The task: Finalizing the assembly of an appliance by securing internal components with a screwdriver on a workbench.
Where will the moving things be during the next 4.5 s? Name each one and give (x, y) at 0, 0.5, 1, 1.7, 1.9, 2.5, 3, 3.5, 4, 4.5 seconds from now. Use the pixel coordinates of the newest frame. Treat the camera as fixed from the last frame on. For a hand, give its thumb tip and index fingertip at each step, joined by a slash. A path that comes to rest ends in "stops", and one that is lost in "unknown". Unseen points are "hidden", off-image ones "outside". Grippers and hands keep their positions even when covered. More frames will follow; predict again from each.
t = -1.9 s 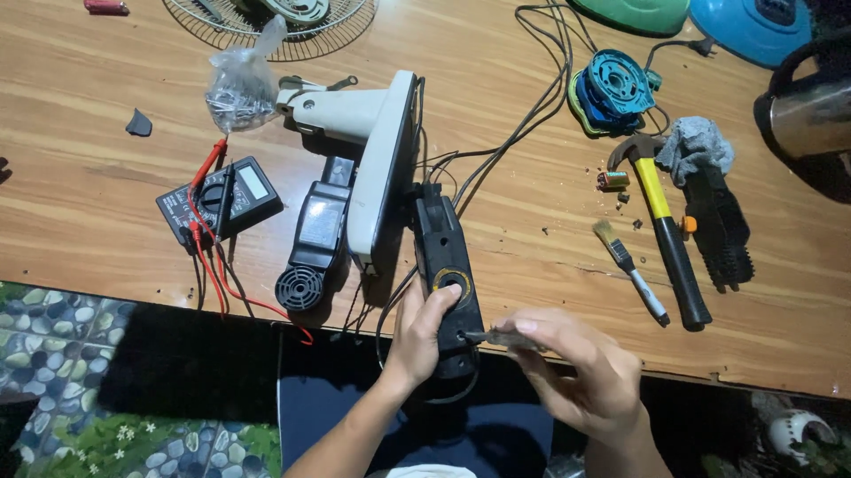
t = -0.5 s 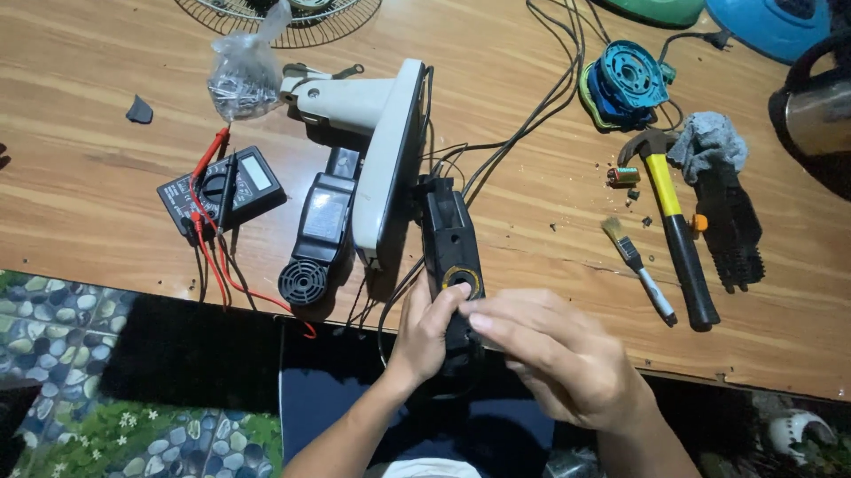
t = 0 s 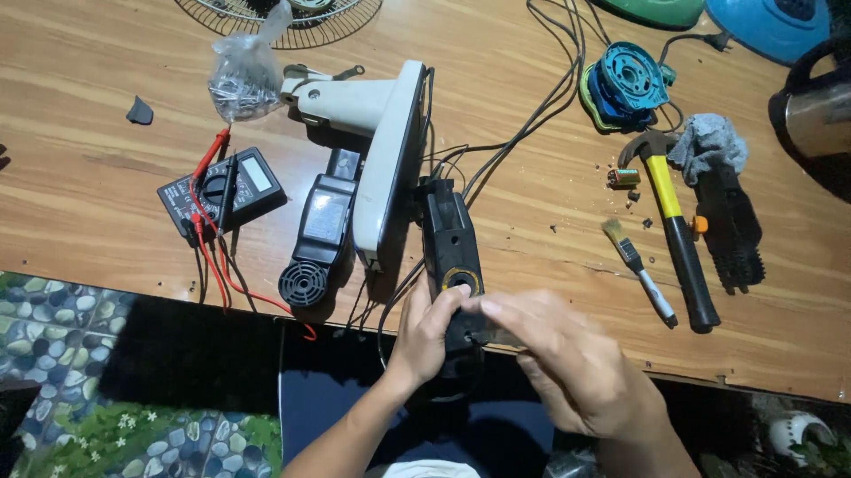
clear-handled screwdriver: (497, 345) (492, 339) (504, 325) (503, 329) (508, 331) (490, 329) (506, 322) (510, 334) (500, 326) (502, 322)
right hand: (516, 358)/(491, 308) (505, 357)/(486, 312) (521, 329)/(528, 300) (519, 345)/(504, 314) (509, 344)/(514, 313) (519, 352)/(500, 318) (494, 338)/(517, 302) (492, 349)/(511, 316) (523, 343)/(505, 306) (522, 330)/(526, 300)

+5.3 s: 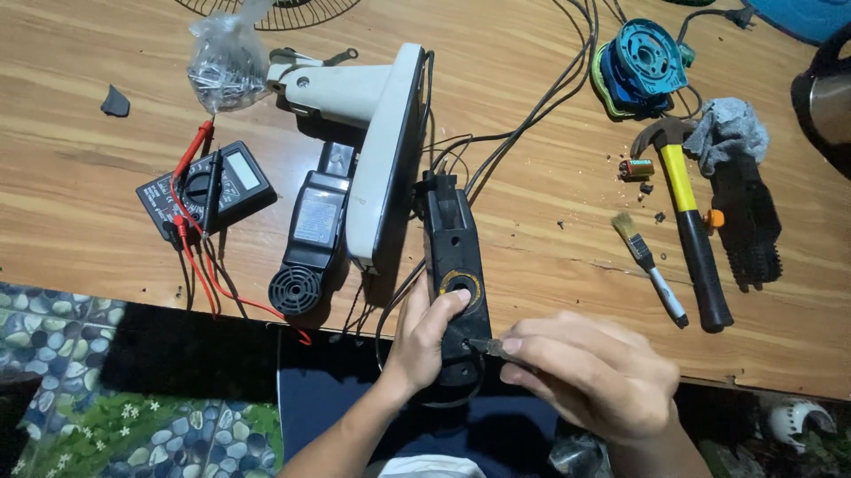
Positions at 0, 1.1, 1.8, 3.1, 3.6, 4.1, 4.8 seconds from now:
clear-handled screwdriver: (497, 348) (516, 353) (501, 348) (503, 345) (487, 350) (489, 354) (490, 365)
right hand: (502, 371)/(514, 340) (499, 364)/(526, 333) (501, 356)/(528, 345) (514, 360)/(516, 334) (500, 368)/(506, 347) (513, 365)/(500, 344) (517, 395)/(502, 371)

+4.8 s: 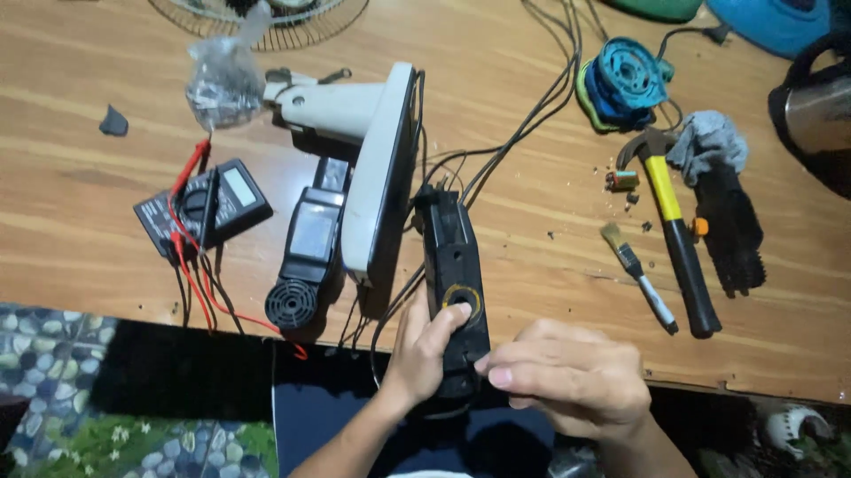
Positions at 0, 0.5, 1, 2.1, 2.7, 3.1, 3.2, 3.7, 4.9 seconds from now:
clear-handled screwdriver: (484, 368) (503, 357) (494, 364) (504, 364) (509, 362) (502, 351) (503, 347) (501, 352) (486, 363)
right hand: (510, 397)/(495, 374) (506, 365)/(522, 335) (516, 371)/(486, 347) (505, 380)/(537, 359) (516, 380)/(513, 340) (505, 360)/(521, 334) (503, 356)/(528, 331) (505, 369)/(508, 337) (507, 385)/(505, 368)

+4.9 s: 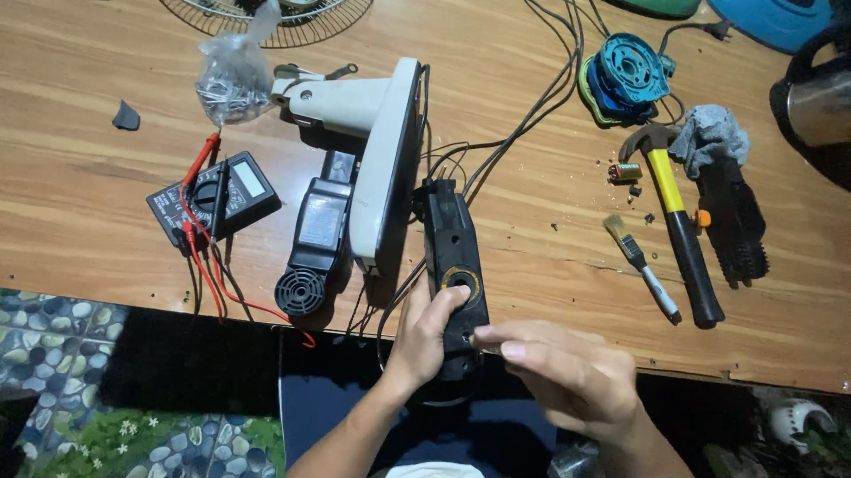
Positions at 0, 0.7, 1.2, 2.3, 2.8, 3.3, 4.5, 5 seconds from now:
clear-handled screwdriver: (489, 344) (503, 341) (489, 333) (517, 343) (491, 337) (505, 336) (507, 339) (524, 329)
right hand: (509, 365)/(508, 347) (496, 343)/(521, 317) (508, 355)/(505, 339) (504, 357)/(531, 321) (512, 360)/(514, 334) (492, 358)/(536, 330) (506, 354)/(518, 334) (510, 347)/(566, 337)

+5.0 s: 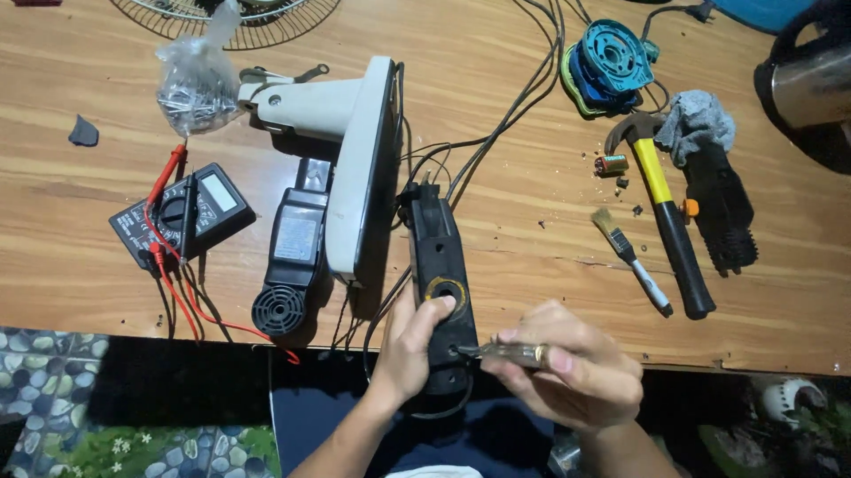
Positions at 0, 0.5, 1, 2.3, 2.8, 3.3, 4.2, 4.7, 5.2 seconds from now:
black plastic appliance housing: (440, 278) (439, 276) (447, 280) (448, 284) (447, 287) (471, 377) (474, 388) stops
clear-handled screwdriver: (505, 352) (563, 256) (560, 240) (560, 240) (564, 258) (604, 320) (562, 409) (546, 403) (544, 391)
small dark screw: (541, 223) (541, 223) (537, 224) (453, 258) hidden hidden hidden hidden hidden
left hand: (445, 298)/(457, 292) (442, 294)/(456, 286) (451, 299)/(464, 287) (451, 303)/(466, 294) (448, 305)/(462, 299) (474, 404)/(478, 392) (477, 417)/(482, 406) stops
right hand: (496, 361)/(551, 355) (551, 256)/(557, 230) (541, 228)/(540, 218) (465, 263)/(458, 253) (551, 273)/(553, 253) (600, 321)/(645, 283) (570, 438)/(634, 425) (537, 419)/(585, 408) (529, 403)/(578, 391)

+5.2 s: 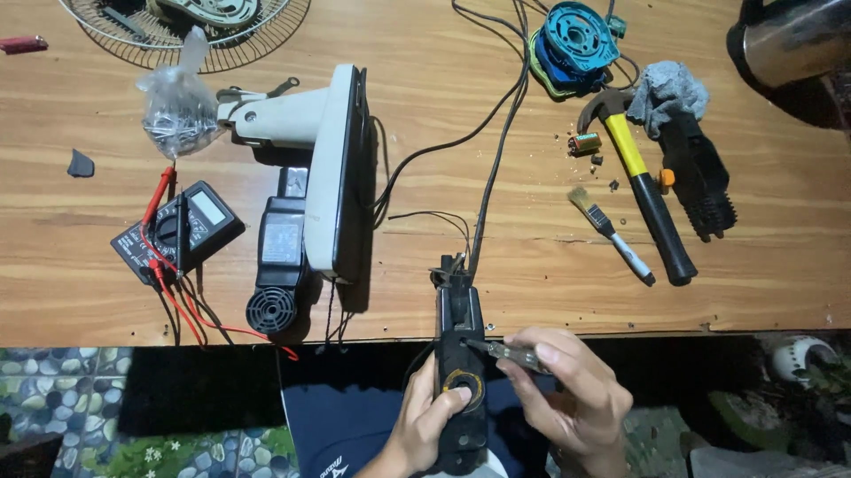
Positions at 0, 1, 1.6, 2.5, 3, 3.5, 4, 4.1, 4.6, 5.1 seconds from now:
black plastic appliance housing: (461, 364) (457, 360) (454, 357) (452, 353) (453, 354) (450, 352) (446, 357) (447, 350) (449, 356) (447, 358)
clear-handled screwdriver: (509, 353) (492, 347) (484, 349) (482, 354) (476, 356) (480, 362) (476, 374) (472, 369) (484, 364) (459, 362)
left hand: (463, 388)/(467, 379) (459, 386)/(478, 356) (456, 386)/(463, 342) (455, 390)/(469, 341) (454, 391)/(466, 338) (450, 390)/(462, 343) (448, 384)/(464, 355) (450, 381)/(463, 351) (456, 383)/(463, 361) (451, 386)/(456, 370)
right hand: (502, 367)/(539, 350) (504, 362)/(522, 346) (491, 367)/(510, 359) (479, 372)/(508, 367) (460, 367)/(487, 357) (474, 373)/(501, 364) (471, 380)/(511, 382) (477, 381)/(508, 375) (485, 375)/(527, 375) (483, 372)/(489, 358)

